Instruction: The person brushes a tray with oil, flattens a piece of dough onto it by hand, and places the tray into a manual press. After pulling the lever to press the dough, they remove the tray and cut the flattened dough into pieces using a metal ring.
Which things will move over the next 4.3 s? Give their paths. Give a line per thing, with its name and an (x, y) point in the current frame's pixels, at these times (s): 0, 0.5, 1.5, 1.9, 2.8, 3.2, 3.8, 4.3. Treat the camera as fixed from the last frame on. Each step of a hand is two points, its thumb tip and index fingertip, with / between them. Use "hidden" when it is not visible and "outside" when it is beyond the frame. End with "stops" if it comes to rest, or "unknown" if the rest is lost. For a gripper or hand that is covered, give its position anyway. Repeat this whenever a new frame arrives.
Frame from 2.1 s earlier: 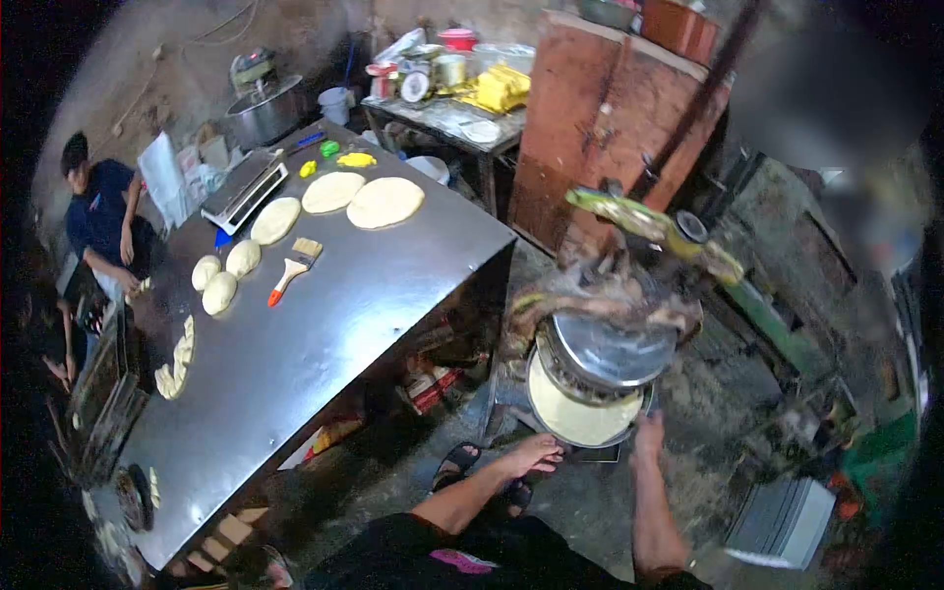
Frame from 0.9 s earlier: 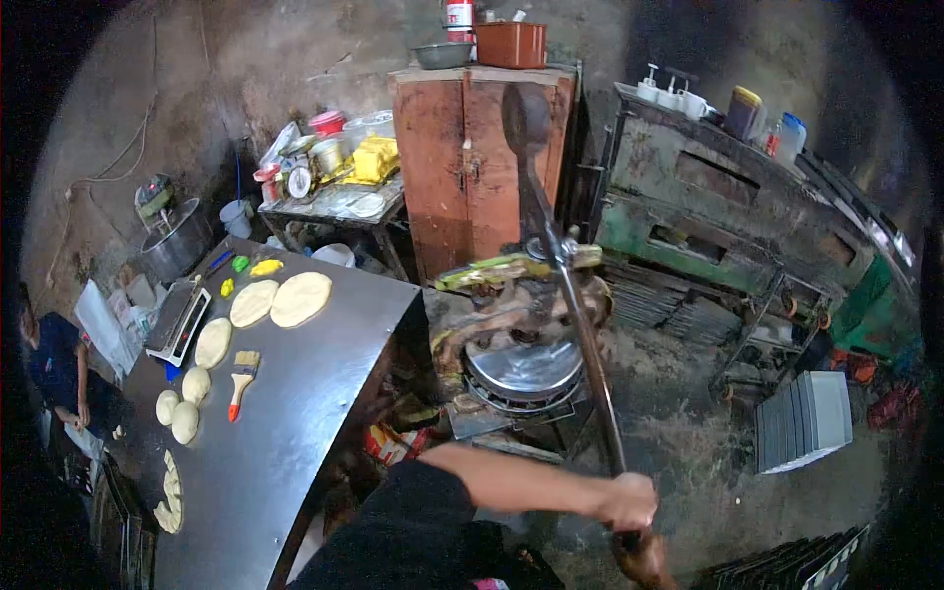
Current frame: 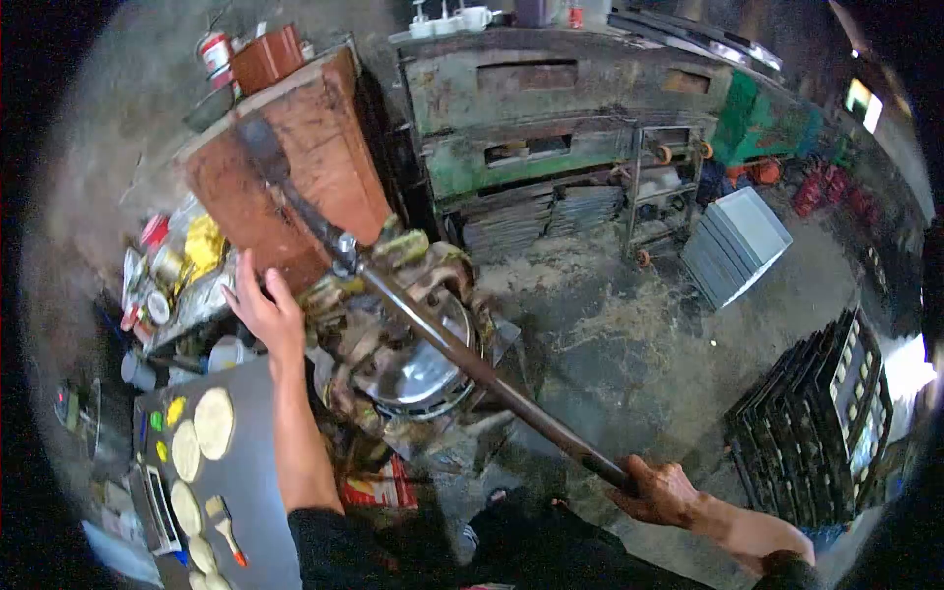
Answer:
round metal tray with handle: hidden hidden hidden hidden (508, 404) (551, 554) outside hidden
long metal press lever: (443, 339) (437, 342) (339, 176) (312, 169) (270, 160) hidden hidden hidden
round dough sheet cut into segments: hidden hidden hidden hidden (508, 406) (559, 562) outside hidden
left hand: (270, 272)/(249, 253) (579, 470)/(572, 466) (504, 145)/(479, 87) (257, 66)/(229, 66) (456, 464)/(467, 454) outside unknown
right hand: (615, 496)/(624, 465) (593, 497)/(604, 471) (698, 253)/(597, 318) (497, 428)/(499, 428) (546, 335)/(555, 352) (522, 494)/(525, 498) outside unknown

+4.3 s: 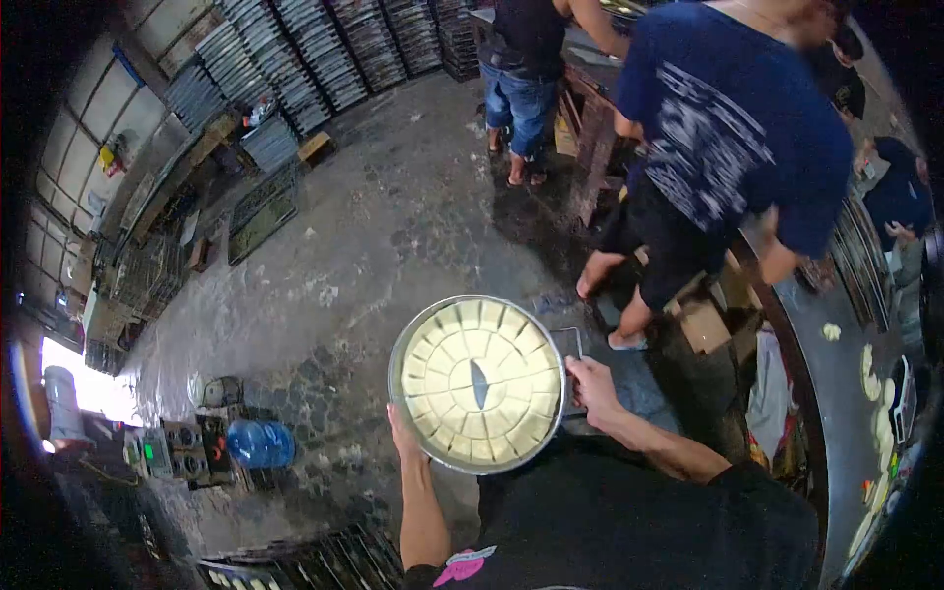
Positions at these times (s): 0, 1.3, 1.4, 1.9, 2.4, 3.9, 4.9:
round metal tray with handle: (478, 383) (642, 53) (659, 52) (721, 66) (731, 106) stops
round dough sheet cut into segments: (479, 385) (633, 8) (648, 5) hidden hidden hidden hidden
small bunch of dough pieces: hidden (692, 75) (692, 75) (692, 75) (692, 75) (693, 89) (703, 57)
left hand: (392, 406)/(406, 391) (639, 31)/(643, 27) (653, 24)/(655, 22) (712, 41)/(714, 40) (693, 72)/(705, 87) (692, 76)/(691, 73) (672, 59)/(672, 57)
right hand: (569, 357)/(570, 374) (632, 7)/(633, 10) (646, 7)/(647, 9) (698, 37)/(703, 41) (699, 83)/(703, 86) (697, 78)/(704, 78) (679, 63)/(682, 61)

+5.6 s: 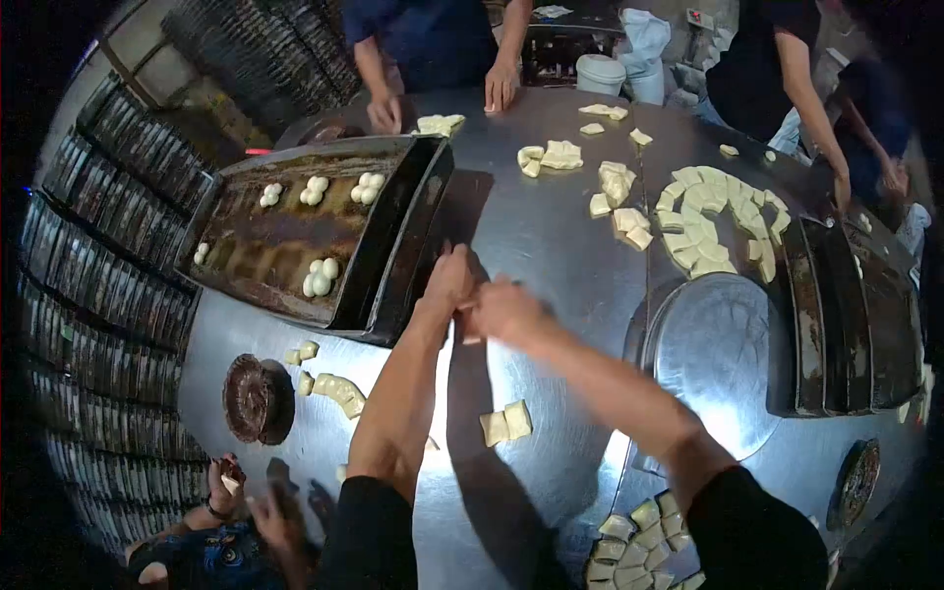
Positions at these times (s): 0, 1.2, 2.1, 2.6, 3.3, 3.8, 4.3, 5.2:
round metal tray with handle: (714, 366) (714, 366) (714, 366) (716, 365) (751, 343) (732, 348) (775, 316) hidden
pair of dough squares: (506, 423) (580, 196) hidden hidden hidden hidden hidden hidden
left hand: (460, 254)/(457, 238) (450, 544)/(456, 531) outside/(520, 582) (542, 589)/(548, 573) (561, 582)/(568, 567) (758, 377)/(771, 363) (774, 414)/(782, 390) unknown
right hand: (474, 311)/(488, 295) (578, 182)/(584, 180) (711, 428)/(720, 411) (664, 481)/(675, 471) (769, 398)/(780, 417) (708, 462)/(733, 449) (693, 487)/(715, 487) unknown

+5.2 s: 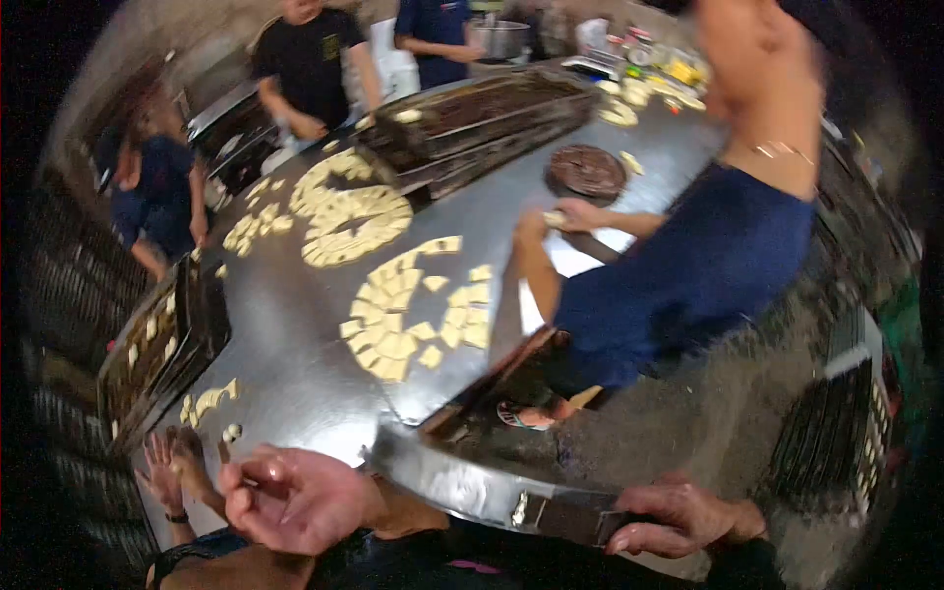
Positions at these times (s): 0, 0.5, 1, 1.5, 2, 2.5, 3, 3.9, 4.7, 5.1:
round metal tray with handle: (494, 479) (782, 434) (811, 280) (745, 202) (686, 150) stops
short strip of dough pieces: hidden hidden (630, 165) (630, 165) (630, 165) (630, 165) (641, 141) (572, 90) stops
left hand: (254, 526)/(238, 494) (705, 425)/(700, 419) (758, 278)/(773, 290) (736, 199)/(723, 189) (678, 151)/(668, 143) (634, 167)/(627, 163) (646, 129)/(643, 132) (627, 114)/(623, 111) (601, 107)/(591, 102) (616, 117)/(612, 118)
right hand: (619, 538)/(616, 525) (807, 457)/(800, 461) (865, 283)/(859, 285) (779, 211)/(778, 213) (715, 153)/(715, 159) (646, 130)/(640, 132) (643, 131)/(639, 131) (625, 108)/(622, 107) (613, 96)/(606, 96) (622, 115)/(619, 113)

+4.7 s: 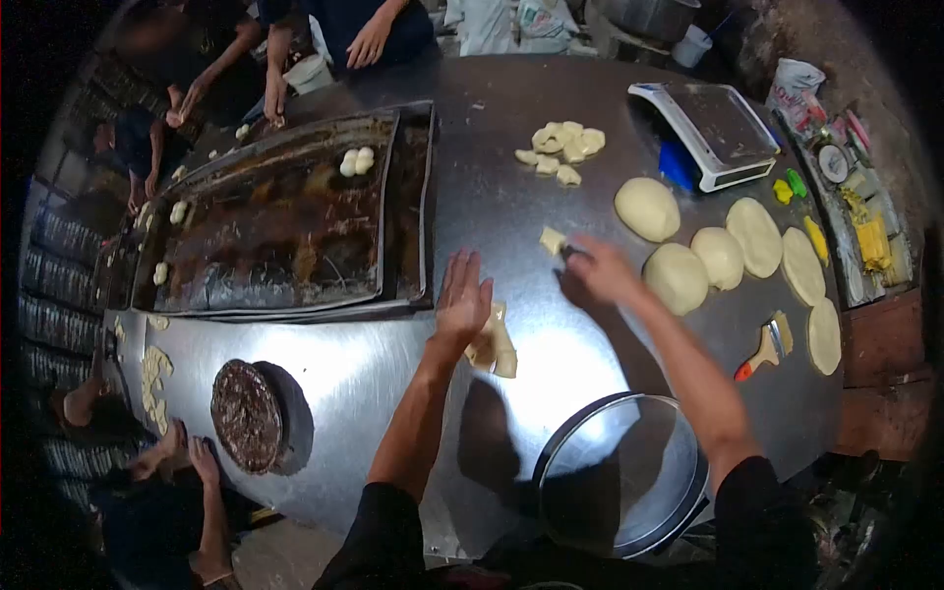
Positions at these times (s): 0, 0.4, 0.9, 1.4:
curved cluster of dough pieces: (493, 344) (478, 341) (518, 159) (542, 164)
left hand: (488, 283)/(473, 255) (471, 344)/(466, 337) (493, 219)/(466, 193) (548, 438)/(547, 408)
right hand: (571, 265)/(574, 243) (501, 349)/(498, 337) (576, 144)/(568, 126) (761, 358)/(762, 345)

